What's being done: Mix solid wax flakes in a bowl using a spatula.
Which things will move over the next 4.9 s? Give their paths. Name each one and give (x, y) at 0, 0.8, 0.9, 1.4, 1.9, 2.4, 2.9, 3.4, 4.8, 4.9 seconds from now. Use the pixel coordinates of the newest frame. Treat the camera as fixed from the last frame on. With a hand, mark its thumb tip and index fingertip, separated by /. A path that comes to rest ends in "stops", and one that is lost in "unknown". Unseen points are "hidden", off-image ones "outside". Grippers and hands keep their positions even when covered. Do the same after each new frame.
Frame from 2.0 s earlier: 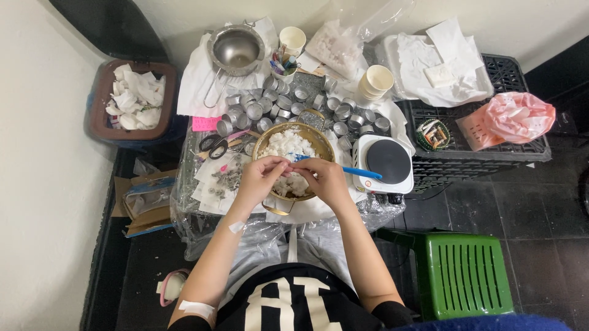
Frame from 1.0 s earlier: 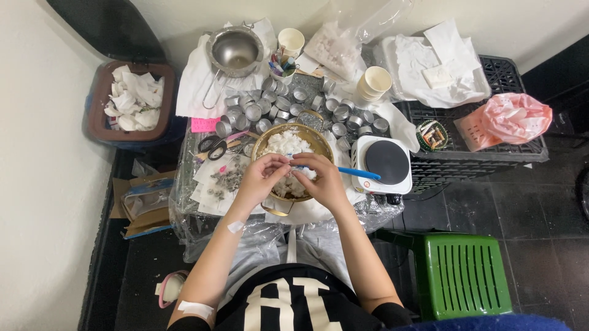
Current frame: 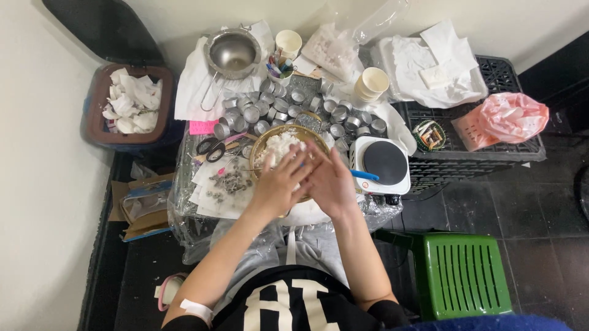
blue spatula: (357, 174) (337, 171) (347, 168) (343, 169) (344, 161) (331, 159) (346, 150) (344, 156) (337, 160) (342, 163)
thin metal spoon: (281, 167) (272, 167) (271, 165) (264, 174) (262, 167) (265, 161) (269, 155) (272, 150) (280, 148) (280, 152)
left hand: (311, 182)/(314, 161) (261, 169)/(256, 167) (261, 166)/(255, 165) (258, 158)/(253, 159) (256, 147)/(257, 148) (273, 144)/(271, 144) (266, 130)/(263, 131) (267, 137)/(267, 141) (277, 132)/(276, 136) (274, 132)/(274, 138)
right hand: (330, 148)/(299, 143) (351, 181)/(358, 167) (356, 172)/(364, 160) (353, 156)/(351, 163) (369, 152)/(362, 155) (346, 157)/(339, 159) (362, 140)/(357, 144) (363, 150)/(356, 151) (355, 153)/(348, 155) (364, 154)/(356, 156)

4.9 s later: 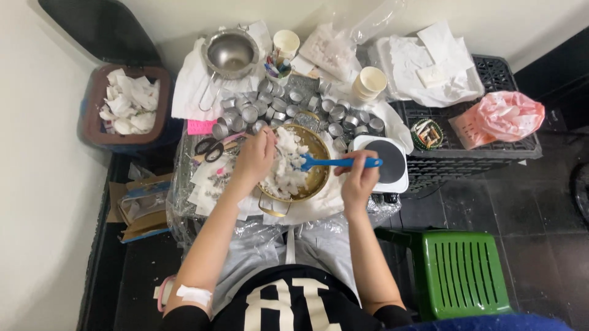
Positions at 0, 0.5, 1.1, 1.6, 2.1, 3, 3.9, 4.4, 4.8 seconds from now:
blue spatula: (340, 163) (320, 150) (311, 167) (336, 172) (341, 158) (339, 141) (301, 143) (342, 162) (330, 175)
thin metal spoon: (278, 153) hidden hidden hidden (272, 157) (265, 144) hidden hidden (256, 166)
left hand: (272, 133)/(272, 139) (277, 125)/(275, 130) (279, 157)/(277, 162) (255, 153)/(251, 157) (265, 137)/(265, 142) (258, 123)/(260, 129) (270, 133)/(270, 138) (256, 148)/(256, 150) (253, 142)/(253, 147)
right hand: (362, 154)/(354, 156) (334, 144)/(329, 147) (325, 153)/(321, 159) (346, 154)/(341, 162) (367, 148)/(360, 151) (364, 131)/(357, 132) (309, 136)/(306, 136) (356, 146)/(352, 154) (342, 169)/(341, 170)

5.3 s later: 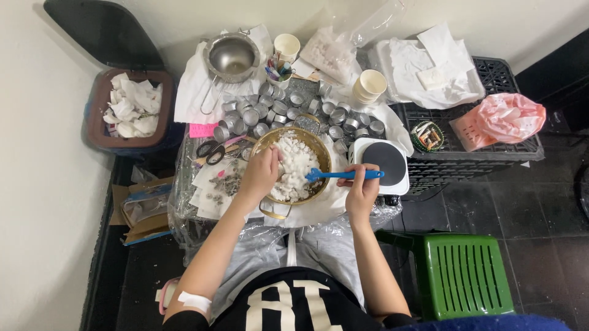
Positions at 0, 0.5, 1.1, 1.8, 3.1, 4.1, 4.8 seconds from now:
blue spatula: (343, 175) (334, 170) (339, 175) (336, 158) (344, 154) (339, 178) (343, 179)
thin metal spoon: (281, 166) hidden hidden hidden (265, 148) hidden hidden
left hand: (276, 151)/(277, 159) (268, 150)/(265, 154) (260, 151)/(255, 157) (257, 138)/(257, 144) (261, 141)/(263, 143) (261, 157)/(261, 162) (262, 158)/(257, 166)
right hand: (361, 166)/(358, 169) (346, 166)/(344, 166) (352, 161)/(348, 166) (348, 151)/(345, 153) (355, 154)/(354, 152) (353, 172)/(352, 174) (356, 164)/(353, 169)

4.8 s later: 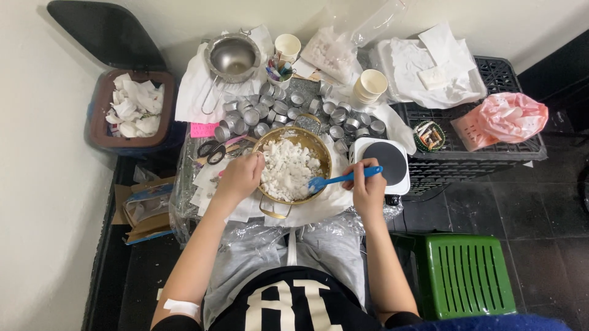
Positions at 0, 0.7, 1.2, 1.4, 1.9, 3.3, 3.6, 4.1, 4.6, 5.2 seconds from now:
blue spatula: (344, 178) (350, 172) (331, 172) (349, 167) (328, 159) (350, 174) (341, 177) (333, 151) (314, 172) (305, 168)
left hand: (263, 158)/(258, 165) (253, 138)/(253, 147) (268, 141)/(271, 151) (258, 137)/(261, 146) (275, 136)/(275, 142) (254, 146)/(256, 152) (257, 146)/(263, 150) (259, 159)/(260, 164) (263, 146)/(263, 145) (250, 160)/(251, 161)
right hand: (357, 164)/(354, 169) (365, 163)/(365, 164) (348, 169)/(344, 169) (366, 165)/(365, 164) (343, 157)/(341, 157) (363, 170)/(362, 169) (355, 172)/(352, 171) (343, 145)/(341, 144) (325, 172)/(323, 174) (326, 160)/(318, 173)

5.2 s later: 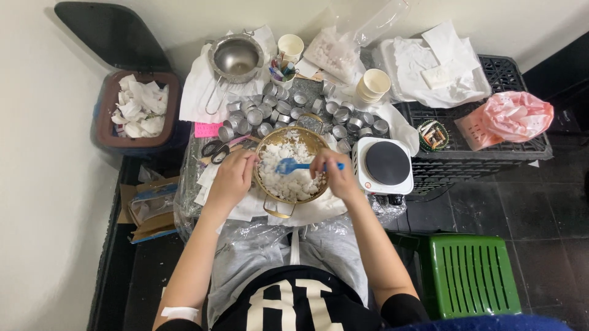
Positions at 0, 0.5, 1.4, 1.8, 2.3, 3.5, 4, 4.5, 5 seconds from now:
blue spatula: (308, 166) (295, 180) (337, 169) (346, 162) (342, 179) (345, 173) (341, 173) (334, 178) (353, 164)
thin metal spoon: hidden hidden (275, 172) (277, 169) (279, 166) hidden (264, 145) (263, 146) (257, 152)
left hand: (253, 159)/(254, 160) (254, 156)/(254, 156) (270, 157)/(271, 165) (258, 145)/(256, 149) (276, 155)/(276, 164) (260, 146)/(257, 154) (269, 145)/(269, 157) (263, 148)/(262, 154) (252, 135)/(252, 142)
right hand: (329, 158)/(321, 171) (318, 173)/(314, 187) (358, 160)/(346, 168) (358, 148)/(353, 154) (370, 162)/(353, 171) (359, 156)/(350, 170) (369, 157)/(351, 168) (357, 164)/(344, 175) (375, 149)/(360, 162)

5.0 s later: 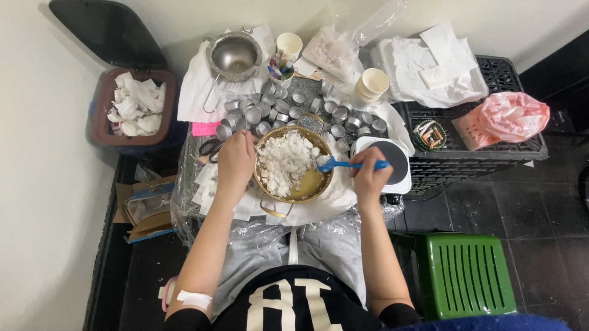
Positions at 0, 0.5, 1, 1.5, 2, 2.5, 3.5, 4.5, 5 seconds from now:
blue spatula: (352, 165) (332, 173) (332, 149) (327, 164) (311, 146) (316, 146) (313, 146) (304, 152) (341, 177)
thin metal spoon: (256, 152) (275, 150) hidden hidden hidden (265, 160) hidden hidden (259, 165)
left hand: (251, 134)/(251, 142) (273, 143)/(273, 149) (271, 136)/(268, 138) (275, 159)/(272, 157) (281, 144)/(278, 143) (266, 156)/(263, 155) (265, 159)/(264, 157) (255, 163)/(254, 161) (257, 160)/(255, 163)
right hand: (374, 150)/(359, 162) (357, 165)/(341, 175) (340, 140)/(340, 143) (332, 167)/(337, 168) (309, 147)/(315, 147) (316, 147)/(322, 149) (308, 148)/(314, 146) (306, 154)/(309, 153) (362, 160)/(350, 172)

